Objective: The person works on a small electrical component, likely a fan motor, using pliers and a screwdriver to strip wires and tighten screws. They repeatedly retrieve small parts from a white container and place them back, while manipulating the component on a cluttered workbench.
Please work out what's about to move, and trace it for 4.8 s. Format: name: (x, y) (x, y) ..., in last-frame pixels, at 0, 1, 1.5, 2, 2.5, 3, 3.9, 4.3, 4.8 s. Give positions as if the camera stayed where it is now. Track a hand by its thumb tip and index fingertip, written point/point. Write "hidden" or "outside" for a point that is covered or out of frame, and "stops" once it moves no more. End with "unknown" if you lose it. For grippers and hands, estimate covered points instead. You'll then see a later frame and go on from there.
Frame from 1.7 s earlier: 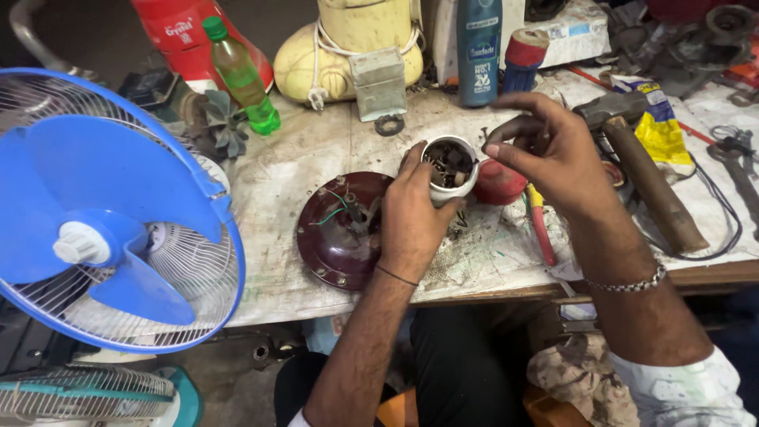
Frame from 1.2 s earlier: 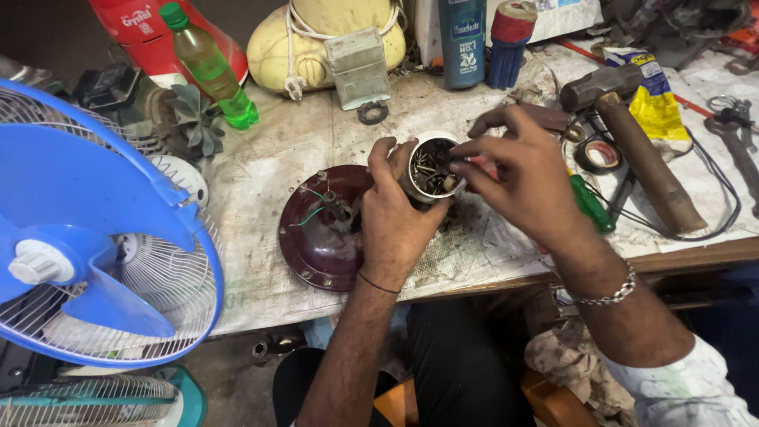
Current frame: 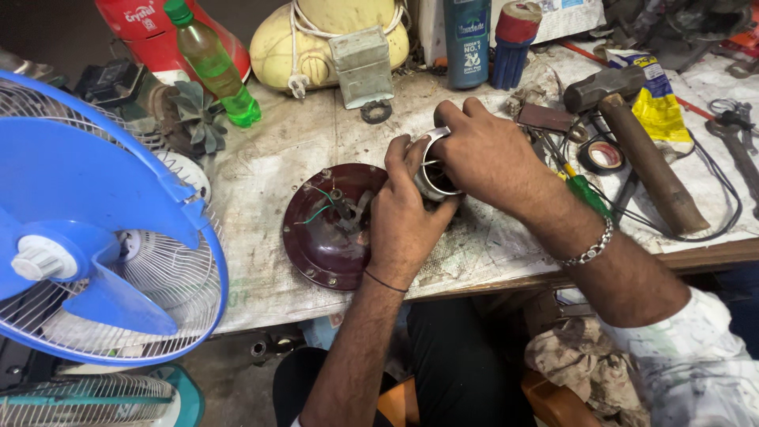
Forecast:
white plastic jar of small parts: (433, 170) (440, 161) (423, 148) stops
amber-handled screwdriver: hidden (523, 150) (522, 176) hidden hidden hidden hidden hidden hidden
small metal screw: hidden (478, 130) (468, 166) (364, 222) (366, 221) (366, 212) stops
left hand: (459, 196)/(404, 135) (454, 188)/(392, 135) (436, 207)/(426, 182) (355, 227)/(338, 211) (359, 228)/(343, 211) (358, 222)/(344, 205) (363, 223)/(347, 209) (359, 220)/(343, 206) (359, 221)/(342, 206)
right hand: (451, 158)/(449, 149) (479, 131)/(469, 135) (473, 186)/(475, 162) (378, 229)/(377, 217) (377, 224)/(378, 215) (375, 215)/(374, 202) stops

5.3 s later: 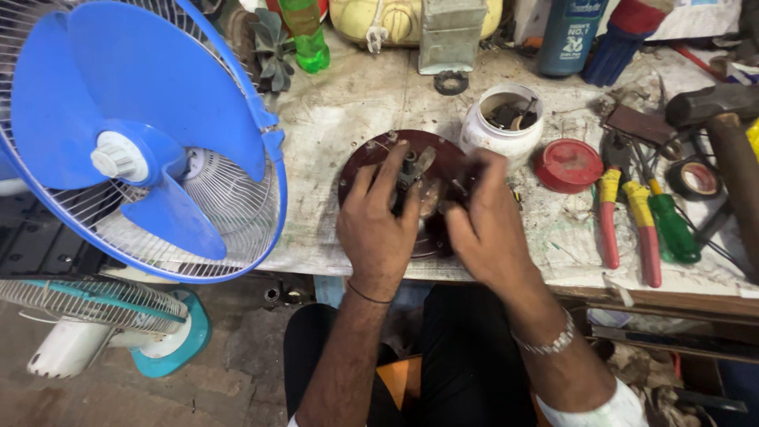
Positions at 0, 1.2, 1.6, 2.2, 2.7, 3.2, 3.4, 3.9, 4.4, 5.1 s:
amber-handled screwdriver: hidden (451, 207) (443, 201) (452, 206) (442, 197) (442, 198) (451, 207) (498, 179) (529, 190) (546, 166)
left hand: (419, 188)/(403, 141) (416, 190)/(400, 146) (415, 186)/(395, 151) (413, 189)/(390, 160) (410, 187)/(392, 158) (410, 187)/(391, 161) (412, 187)/(391, 159) (410, 186)/(389, 159) (412, 186)/(388, 162) (416, 187)/(395, 159)
right hand: (454, 202)/(470, 155) (449, 218)/(455, 199) (443, 212)/(446, 191) (446, 218)/(450, 193) (437, 211)/(439, 187) (443, 213)/(445, 192) (434, 217)/(443, 190) (489, 210)/(495, 175) (519, 214)/(529, 197) (538, 182)/(548, 170)

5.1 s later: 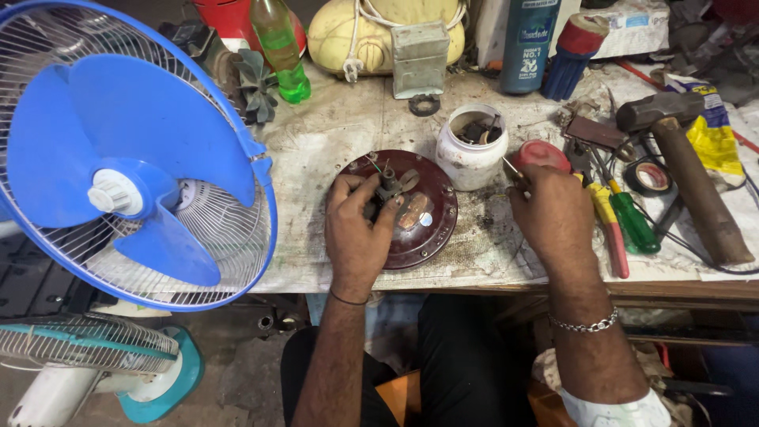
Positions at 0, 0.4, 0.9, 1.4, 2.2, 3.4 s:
white plastic jar of small parts: (472, 146) (472, 146) (472, 146) (463, 154) (465, 135) (482, 106)
red jar lid: (541, 159) (535, 166) (538, 115) (469, 127) (470, 103) (485, 75)
amber-handled screwdriver: (518, 176) (564, 176) (569, 119) (535, 105) (478, 83) (495, 179)
left hand: (400, 203)/(378, 178) (399, 203)/(381, 177) (400, 204)/(382, 178) (400, 204)/(382, 180) (396, 199)/(382, 166) (367, 212)/(374, 180)
right hand: (514, 191)/(522, 179) (541, 193)/(564, 170) (523, 145)/(556, 99) (462, 162)/(472, 103) (440, 145)/(470, 78) (607, 91)/(611, 77)

